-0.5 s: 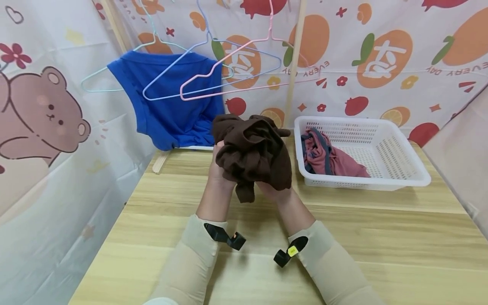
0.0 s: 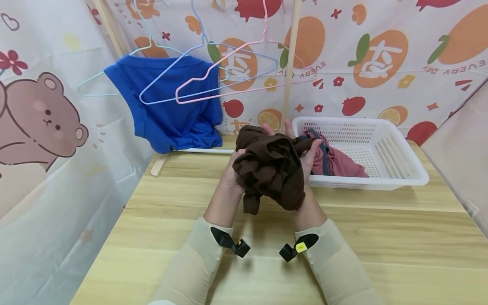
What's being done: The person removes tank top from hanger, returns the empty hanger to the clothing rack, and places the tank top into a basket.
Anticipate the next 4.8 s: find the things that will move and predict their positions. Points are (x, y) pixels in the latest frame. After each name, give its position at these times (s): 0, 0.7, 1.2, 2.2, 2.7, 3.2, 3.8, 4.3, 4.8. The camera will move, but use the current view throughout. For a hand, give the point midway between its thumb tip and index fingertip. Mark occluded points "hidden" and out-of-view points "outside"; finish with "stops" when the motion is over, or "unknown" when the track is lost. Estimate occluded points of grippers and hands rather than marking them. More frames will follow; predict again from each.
brown garment: (271, 168) (255, 173) (257, 170) (266, 170) (264, 168) (261, 163) (271, 165) (314, 143) (353, 145)
left hand: (237, 150) (239, 142) (242, 144) (246, 141) (252, 142) (247, 142) (257, 144) (291, 132) (323, 154)

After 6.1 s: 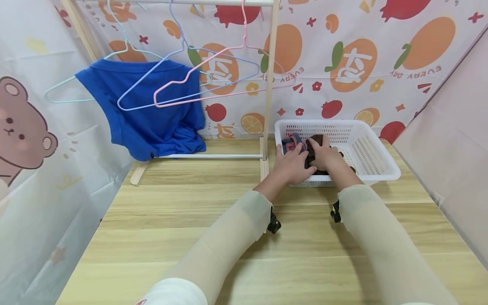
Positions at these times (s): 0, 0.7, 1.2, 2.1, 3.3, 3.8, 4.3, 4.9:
brown garment: (320, 152) (323, 153) (327, 154) (327, 154) (327, 152) (328, 151) (328, 151) (335, 153)
right hand: (298, 150) (293, 150) (294, 149) (294, 148) (294, 147) (295, 151) (294, 148) (285, 136)

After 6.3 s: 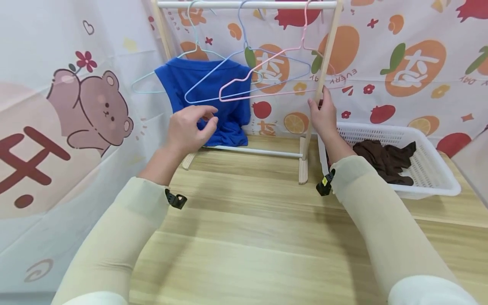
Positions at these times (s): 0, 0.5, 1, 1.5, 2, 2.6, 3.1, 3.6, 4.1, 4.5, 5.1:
blue tank top: (209, 102) (209, 102) (209, 102) (209, 102) (217, 103) (216, 103) (215, 98) (209, 103) (206, 123) (208, 132) (217, 141)
mint green hanger: (198, 67) (198, 67) (198, 67) (200, 66) (201, 67) (202, 67) (197, 61) (182, 68) (179, 101) (182, 113) (206, 131)
left hand: (203, 114) (177, 69) (177, 44) (185, 37) (189, 45) (191, 50) (186, 43) (170, 56) (168, 92) (170, 108) (191, 130)

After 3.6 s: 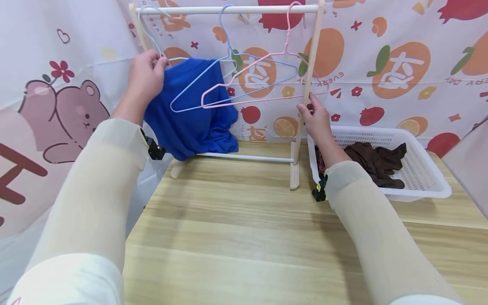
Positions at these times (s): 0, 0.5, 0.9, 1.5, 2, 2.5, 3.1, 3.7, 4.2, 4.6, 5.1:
blue tank top: (192, 108) (191, 128) (194, 137) (202, 146) (208, 149) (217, 154) (243, 163) (258, 163) stops
mint green hanger: (164, 73) (163, 106) (166, 118) (190, 136) (194, 143) (199, 150) (239, 153) (267, 147) stops
left hand: (152, 60) (152, 97) (154, 113) (175, 135) (180, 144) (182, 156) (221, 156) (255, 142) (257, 140) (257, 140) (253, 141)
right hand: (290, 95) (289, 96) (289, 95) (290, 94) (298, 105) (301, 124) (307, 135) (288, 142) (282, 147) (281, 148) (285, 149)

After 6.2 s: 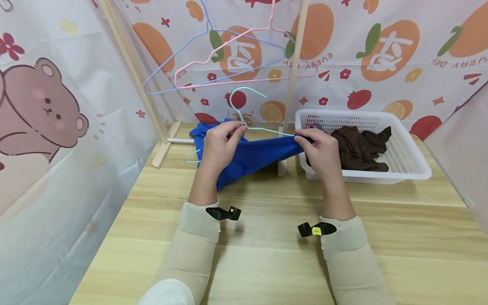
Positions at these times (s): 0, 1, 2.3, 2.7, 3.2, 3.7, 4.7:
blue tank top: (244, 155) (247, 152) (249, 150) (250, 150) (250, 150) (248, 152) (250, 165)
mint green hanger: (248, 136) (239, 132) (233, 132) (231, 131) (231, 131) (231, 129) (235, 130)
left hand: (233, 127) (225, 125) (219, 125) (217, 123) (216, 122) (217, 121) (221, 123)
right hand: (283, 134) (301, 126) (302, 125) (301, 125) (305, 127) (295, 130) (277, 135)

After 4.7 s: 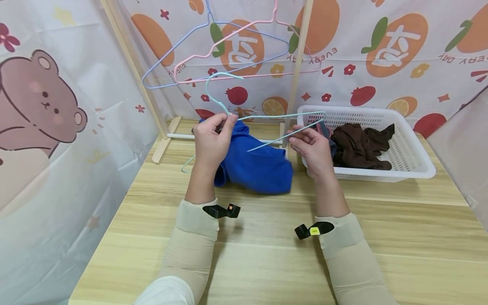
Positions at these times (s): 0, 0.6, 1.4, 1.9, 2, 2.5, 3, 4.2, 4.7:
blue tank top: (252, 163) (248, 164) (245, 166) (241, 160) (239, 160) (233, 156) stops
mint green hanger: (237, 127) (240, 128) (258, 131) (259, 130) (260, 129) (267, 132) (266, 129) (141, 60) (39, 29)
left hand: (222, 119) (225, 119) (241, 122) (244, 124) (244, 124) (250, 128) (248, 120) (101, 63) outside
right hand: (279, 132) (273, 140) (234, 156) (223, 163) (223, 161) (229, 158) (227, 161) (234, 157) (234, 161)

